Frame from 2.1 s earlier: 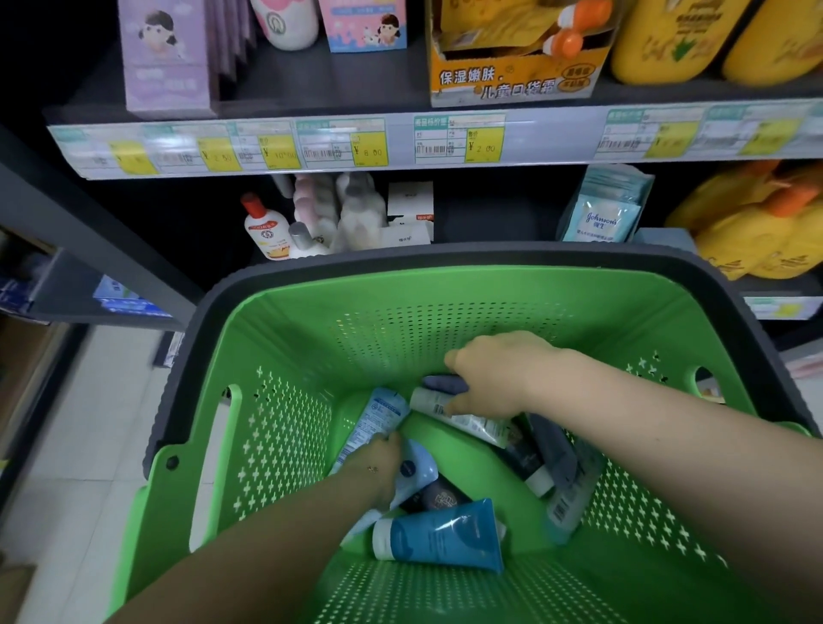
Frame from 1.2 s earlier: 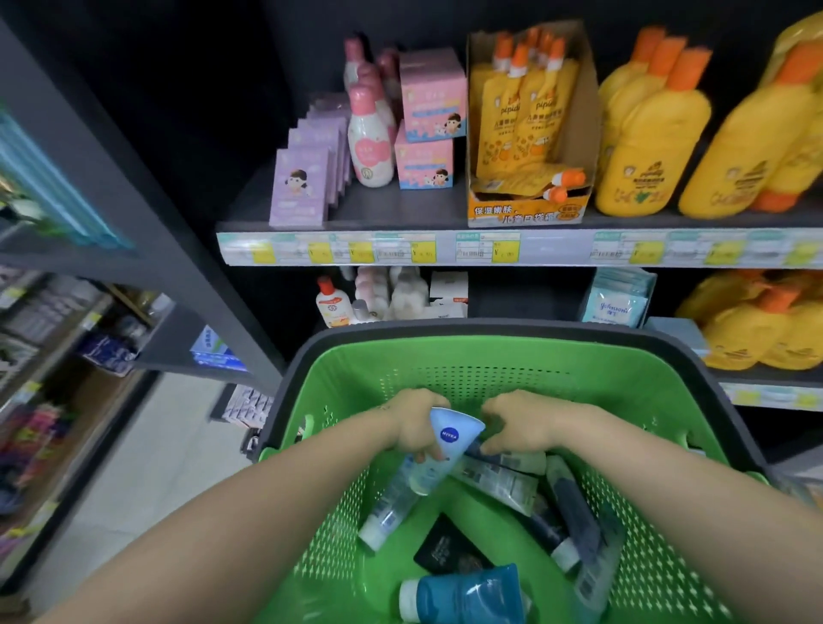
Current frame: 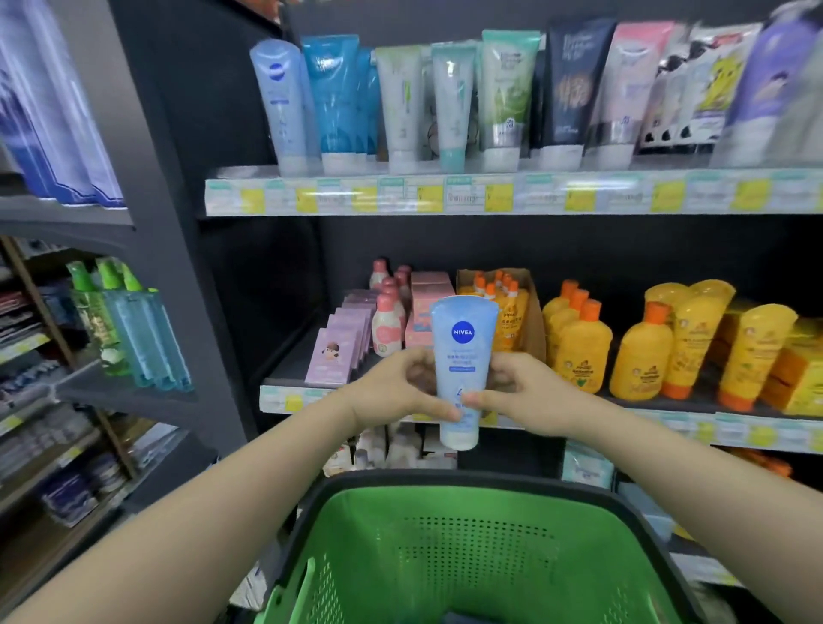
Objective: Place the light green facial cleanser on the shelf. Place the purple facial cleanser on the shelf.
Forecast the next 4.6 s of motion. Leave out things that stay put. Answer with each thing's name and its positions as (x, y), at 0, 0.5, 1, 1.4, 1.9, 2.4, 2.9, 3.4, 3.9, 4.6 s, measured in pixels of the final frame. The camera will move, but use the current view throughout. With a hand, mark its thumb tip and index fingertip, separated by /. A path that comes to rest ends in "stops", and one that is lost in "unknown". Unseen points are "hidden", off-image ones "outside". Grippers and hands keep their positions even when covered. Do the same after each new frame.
light blue Nivea cleanser tube: (462, 369) (447, 255) (424, 159) (353, 84) (269, 61) (261, 83) (263, 96) (247, 77) (257, 100) (257, 100)
left hand: (456, 419)/(455, 370) (450, 303)/(444, 272) (425, 210)/(417, 181) (354, 141)/(338, 112) (278, 111)/(268, 82) (282, 120)/(270, 106) (279, 131)/(265, 124) (271, 134)/(257, 97) (320, 150)/(317, 131) (445, 358)/(441, 334)
right hand: (461, 397)/(448, 371) (441, 281)/(456, 266) (422, 185)/(438, 169) (349, 121)/(371, 110) (284, 87)/(291, 110) (288, 130)/(277, 134) (281, 141)/(277, 141) (286, 131)/(292, 134) (331, 148)/(345, 148) (458, 345)/(460, 336)

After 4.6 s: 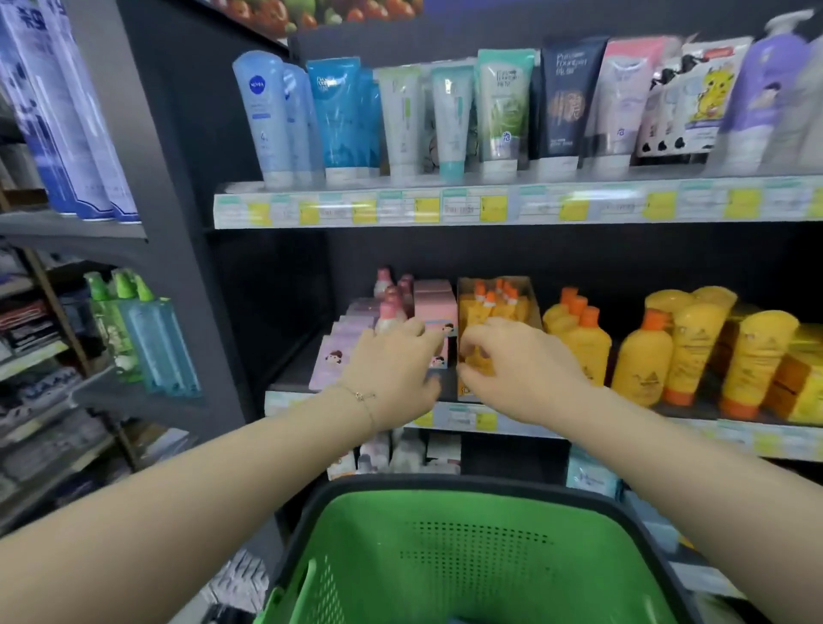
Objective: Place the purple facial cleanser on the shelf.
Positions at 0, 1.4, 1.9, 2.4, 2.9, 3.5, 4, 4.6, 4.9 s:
teal blue cleanser tube with white cap: hidden outside outside outside outside (450, 574) (454, 475) (469, 327) (476, 238)
right hand: (454, 352)/(456, 343) (463, 609)/(478, 601) (462, 614)/(474, 600) (469, 601)/(475, 591) (483, 601)/(482, 590) (454, 607)/(445, 567) (462, 497)/(446, 467) (466, 341)/(453, 324) (476, 253)/(479, 240)

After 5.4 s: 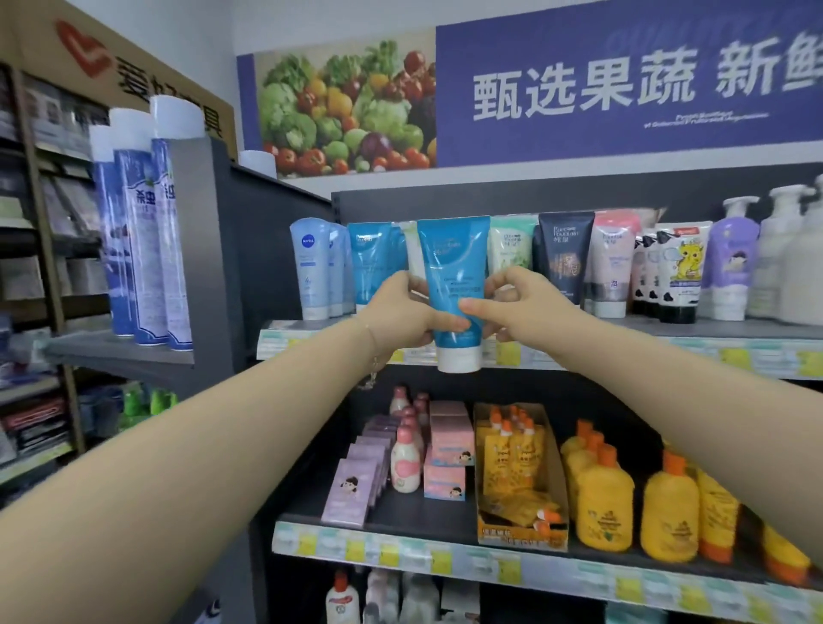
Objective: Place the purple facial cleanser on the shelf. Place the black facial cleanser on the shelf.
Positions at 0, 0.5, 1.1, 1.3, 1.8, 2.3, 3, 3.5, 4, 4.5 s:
teal blue cleanser tube with white cap: (455, 291) (372, 247) (355, 263) (357, 267) stops
left hand: (467, 325)/(438, 294) (382, 278)/(364, 248) (360, 287)/(344, 269) (363, 288)/(347, 271) (351, 287)/(344, 268) (405, 333)/(409, 315) (496, 521)/(496, 494) outside outside outside
right hand: (456, 298)/(475, 292) (385, 267)/(391, 250) (367, 291)/(360, 269) (363, 296)/(361, 280) (377, 301)/(381, 291) (430, 336)/(440, 326) (509, 517)/(520, 504) outside outside outside

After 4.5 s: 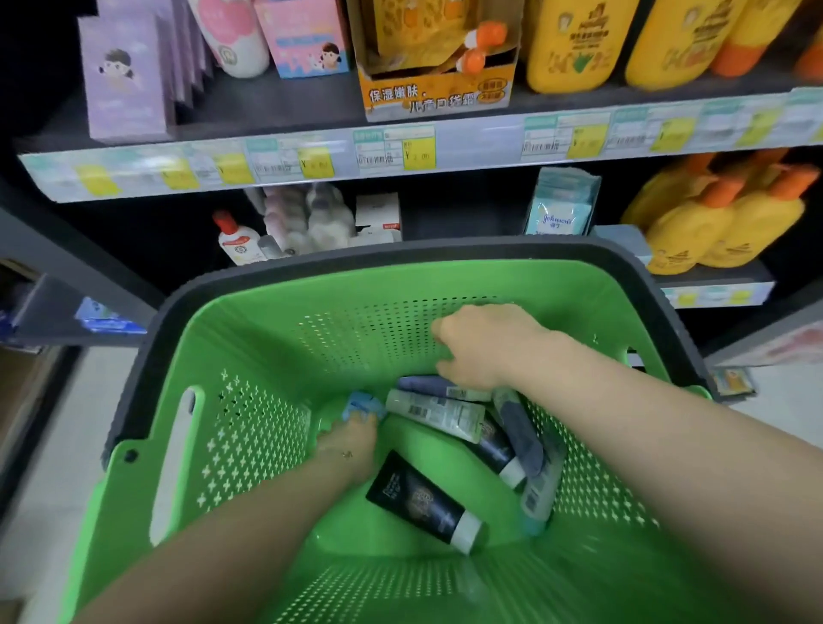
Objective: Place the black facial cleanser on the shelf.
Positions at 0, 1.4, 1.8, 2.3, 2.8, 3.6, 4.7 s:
light blue Nivea cleanser tube: (360, 412) (358, 441) (369, 406) (364, 375) (279, 256) hidden hidden
left hand: (360, 460)/(374, 418) (363, 454)/(357, 437) (388, 403)/(376, 390) (407, 323)/(382, 346) (331, 287)/(315, 237) unknown
right hand: (436, 356)/(444, 343) (425, 362)/(432, 340) (423, 375)/(424, 352) (366, 389)/(393, 352) (328, 272)/(327, 256) unknown

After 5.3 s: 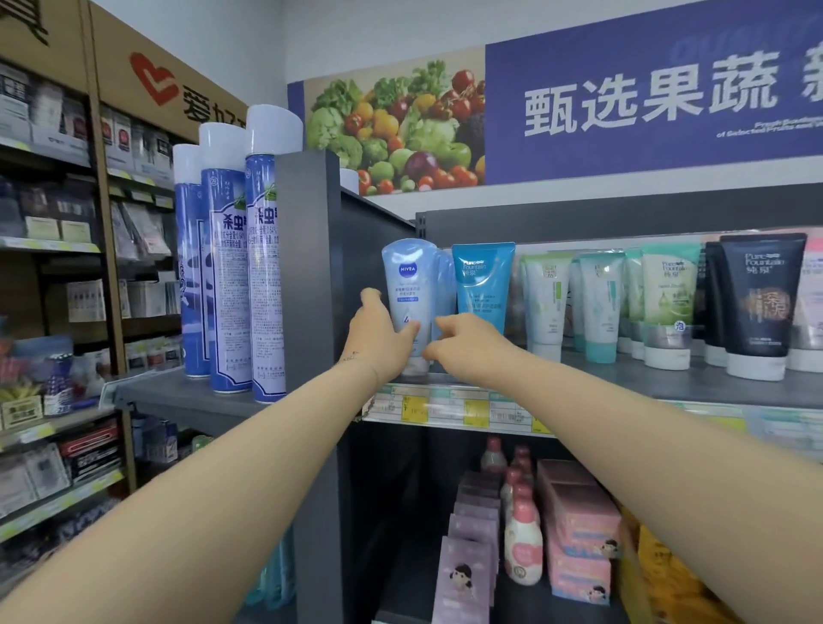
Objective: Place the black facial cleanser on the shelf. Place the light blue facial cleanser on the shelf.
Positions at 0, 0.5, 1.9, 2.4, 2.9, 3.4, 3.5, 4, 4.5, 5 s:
left hand: (415, 318)/(386, 294) (444, 390)/(436, 372) outside outside outside outside outside outside outside outside
right hand: (425, 348)/(425, 348) (495, 415)/(497, 409) outside outside outside outside outside outside outside outside

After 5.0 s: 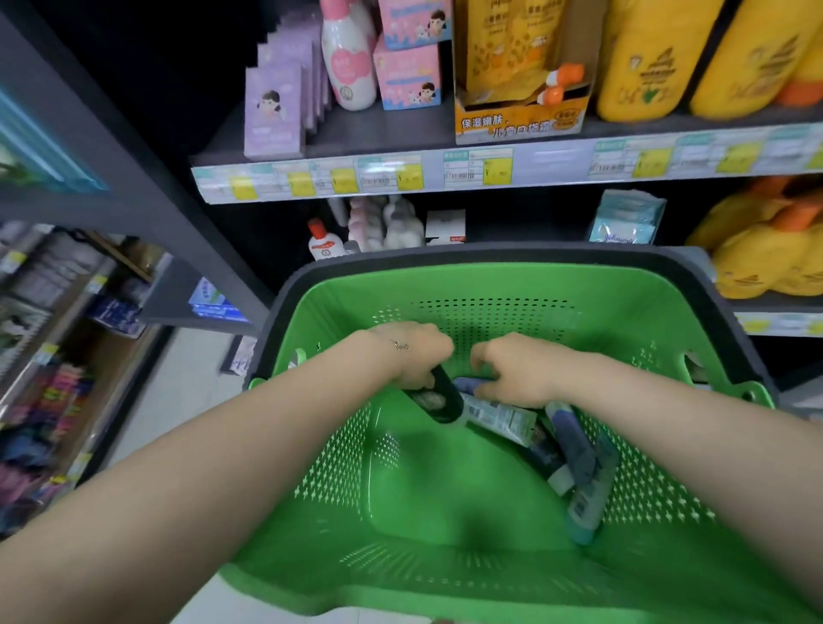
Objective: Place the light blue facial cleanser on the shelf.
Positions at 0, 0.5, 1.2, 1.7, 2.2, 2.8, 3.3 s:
black cleanser tube with white cap: (437, 395) (448, 350) (488, 120) outside hidden hidden hidden
left hand: (437, 376)/(434, 368) (462, 334)/(451, 309) (463, 237)/(446, 192) (501, 28)/outside outside unknown
right hand: (470, 388)/(467, 368) (453, 380)/(445, 341) (480, 199)/(463, 153) outside outside unknown

